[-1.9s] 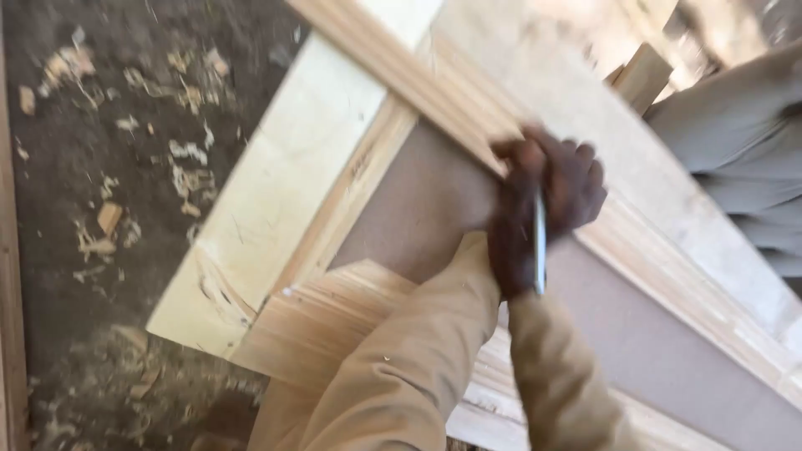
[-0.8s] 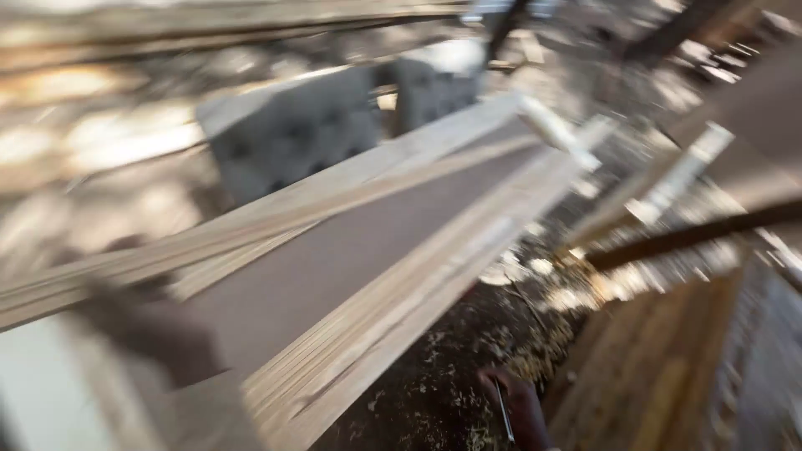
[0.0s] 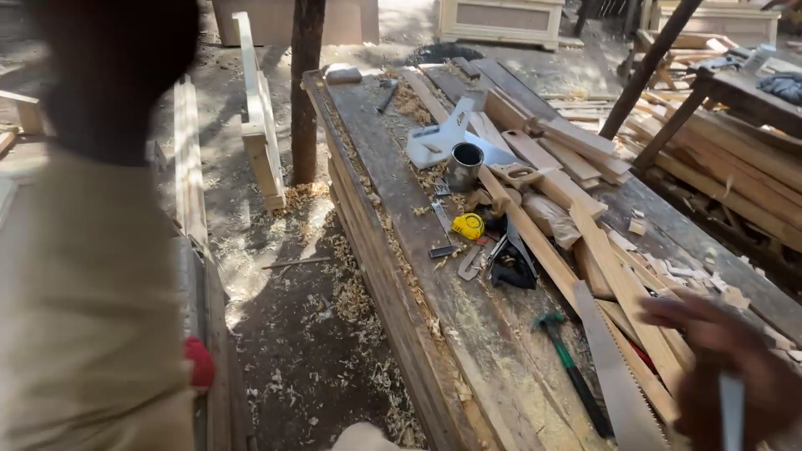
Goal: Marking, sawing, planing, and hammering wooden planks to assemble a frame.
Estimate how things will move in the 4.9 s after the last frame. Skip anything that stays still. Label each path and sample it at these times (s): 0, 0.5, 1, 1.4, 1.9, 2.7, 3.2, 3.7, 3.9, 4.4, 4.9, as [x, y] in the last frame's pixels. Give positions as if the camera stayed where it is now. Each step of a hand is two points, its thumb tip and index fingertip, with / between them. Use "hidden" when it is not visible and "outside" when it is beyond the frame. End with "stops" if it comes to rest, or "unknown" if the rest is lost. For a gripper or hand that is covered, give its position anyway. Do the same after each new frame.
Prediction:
long pale wooden strip: [181, 420] [365, 266] [363, 195] [419, 262] [433, 292] [436, 293] [444, 290] [438, 294] [439, 297] [433, 277] [403, 238]
silver pen: [731, 411] [581, 365] [517, 400] [480, 420] [498, 428] [503, 425] [519, 416] [506, 382] [493, 385] [488, 382] [501, 419]
metal try square with black stock: [442, 231] [442, 231] [442, 231] [442, 231] [451, 244] [502, 354] [505, 356] [502, 354] [503, 353] [504, 344] [497, 345]
left hand: [357, 182]/[334, 116] [492, 315]/[476, 304] [453, 341]/[453, 339] [452, 324]/[469, 317] [449, 253]/[456, 241] [461, 370]/[487, 364] [463, 375]/[489, 366] [461, 370]/[487, 364] [462, 371]/[485, 363] [461, 368]/[484, 359] [466, 384]/[485, 373]
right hand: [705, 304]/[669, 290] [547, 352]/[575, 320] unknown

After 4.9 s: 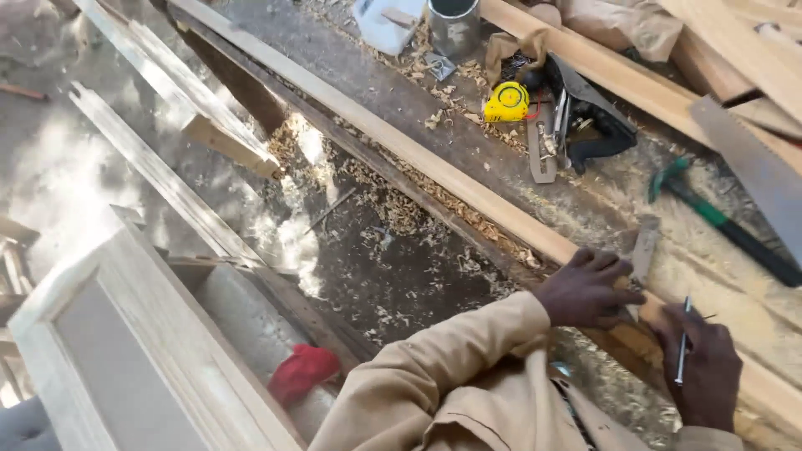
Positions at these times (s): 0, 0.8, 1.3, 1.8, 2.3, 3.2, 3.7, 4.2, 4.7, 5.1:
long pale wooden strip: [445, 179] [525, 219] [501, 202] [520, 204] [560, 213] [564, 221] stops
silver pen: [683, 342] [732, 364] [666, 368] [624, 316] [650, 342] [732, 339] [739, 332] [714, 340] [741, 335] [712, 331]
metal try square with black stock: [642, 261] [630, 250] [694, 287] [671, 269] [693, 286] [711, 295] stops
left hand: [619, 320]/[640, 300] [633, 320]/[652, 298] [652, 311]/[653, 304] [608, 294]/[625, 275] [653, 301]/[681, 285] [659, 307]/[678, 289] [659, 307]/[685, 288] stops
right hand: [658, 328]/[670, 308] [704, 344]/[713, 331] [643, 342]/[660, 317] [614, 297]/[625, 289] [641, 316]/[667, 314] [730, 325]/[729, 316] [737, 317]/[737, 307] [717, 327]/[710, 316] [741, 324]/[741, 313] [716, 320]/[712, 307]

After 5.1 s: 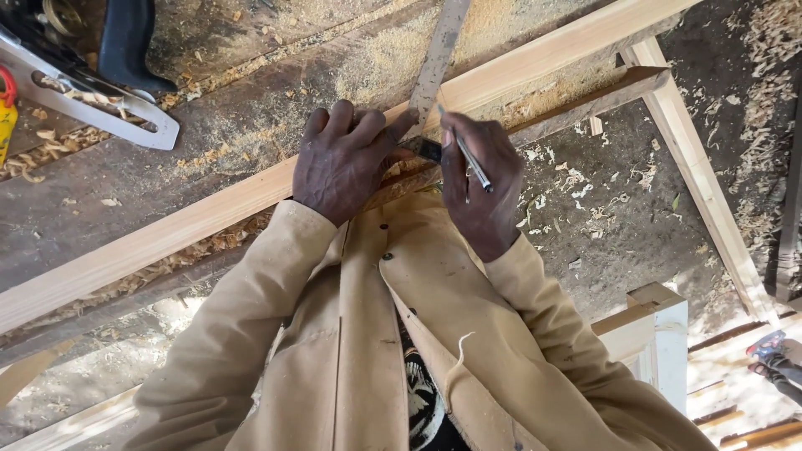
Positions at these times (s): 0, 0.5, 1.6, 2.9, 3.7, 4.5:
long pale wooden strip: [251, 195] [250, 198] [250, 199] [163, 246] [142, 259] [236, 203]
silver pen: [467, 153] [460, 163] [488, 135] [422, 211] hidden outside
metal try square with black stock: [432, 70] [429, 77] [427, 85] [365, 109] outside outside
left hand: [416, 157]/[413, 108] [407, 149]/[410, 116] [412, 152]/[412, 115] [337, 200]/[311, 147] [327, 199]/[307, 174] [389, 62]/[376, 35]
right hand: [459, 136]/[443, 123] [447, 143]/[437, 133] [466, 122]/[455, 116] [386, 191]/[388, 156] outside outside

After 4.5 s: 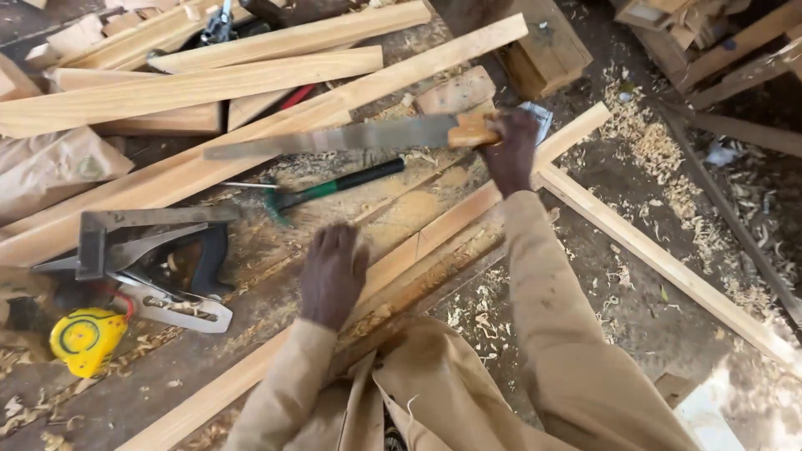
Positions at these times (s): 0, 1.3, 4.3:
long pale wooden strip: [276, 355] [422, 254] hidden
hand saw with wooden handle: [376, 134] [456, 237] [401, 369]
left hand: [366, 246]/[356, 234] [400, 290]/[412, 256] unknown
right hand: [484, 146]/[496, 136] [478, 370]/[486, 393] outside/[410, 439]

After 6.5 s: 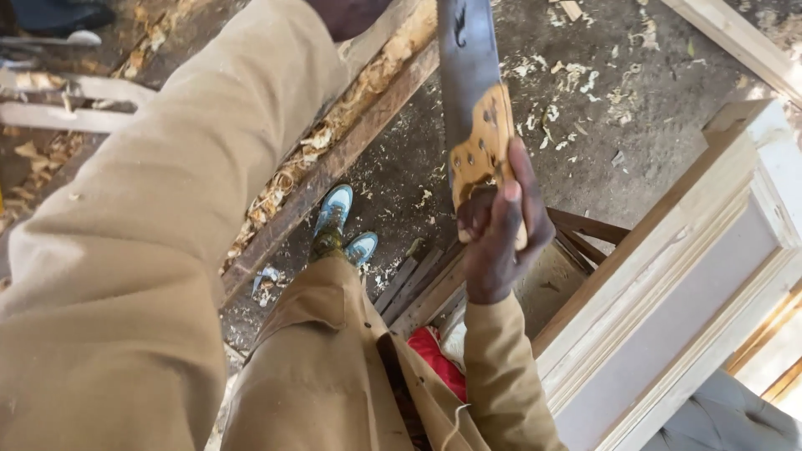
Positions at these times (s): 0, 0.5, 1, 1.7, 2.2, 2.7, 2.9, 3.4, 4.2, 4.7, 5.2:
long pale wooden strip: hidden hidden hidden hidden hidden hidden [379, 2] outside outside outside [388, 4]
hand saw with wooden handle: [474, 75] [472, 65] [465, 61] [468, 101] [480, 115] [486, 62] [487, 74] [475, 18] [467, 137] [467, 168] [462, 8]
right hand: [517, 203]/[515, 155] [510, 176]/[509, 139] [507, 177]/[508, 136] [515, 229]/[516, 192] [520, 248]/[513, 217] [525, 167]/[529, 122] [513, 198]/[517, 154] [501, 140]/[508, 86] [501, 322]/[507, 282] [500, 351]/[509, 313] [485, 163]/[493, 86]

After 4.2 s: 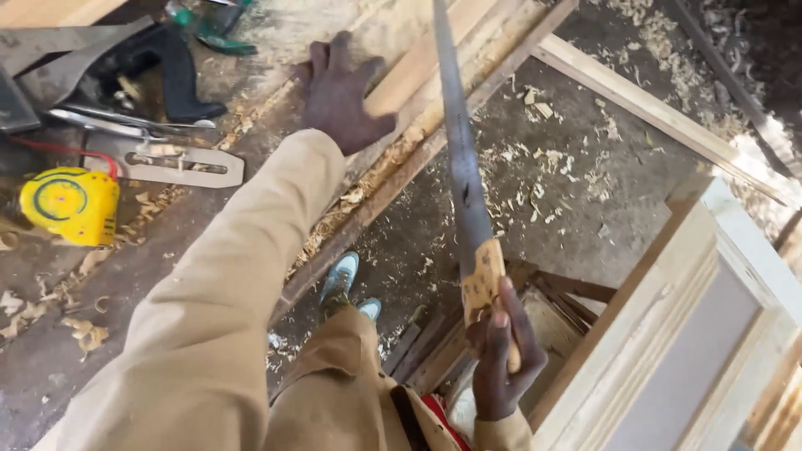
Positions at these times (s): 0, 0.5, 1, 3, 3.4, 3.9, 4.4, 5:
long pale wooden strip: [401, 81] [401, 84] [405, 96] [409, 74] [412, 79] [412, 76] [413, 96] [411, 82]
hand saw with wooden handle: [465, 175] [465, 199] [458, 95] [460, 63] [465, 114] [464, 83] [459, 97] [465, 116]
left hand: [392, 124]/[382, 68] [392, 128]/[388, 81] [398, 124]/[378, 54] [401, 124]/[395, 76] [404, 115]/[400, 61] [402, 121]/[406, 64] [395, 120]/[401, 66] [397, 124]/[399, 67]
right hand: [500, 313]/[502, 282] [502, 341]/[506, 311] [478, 187]/[480, 141] [477, 175]/[484, 140] [487, 247]/[493, 211] [485, 206]/[495, 175] [479, 187]/[483, 155] [485, 218]/[498, 190]

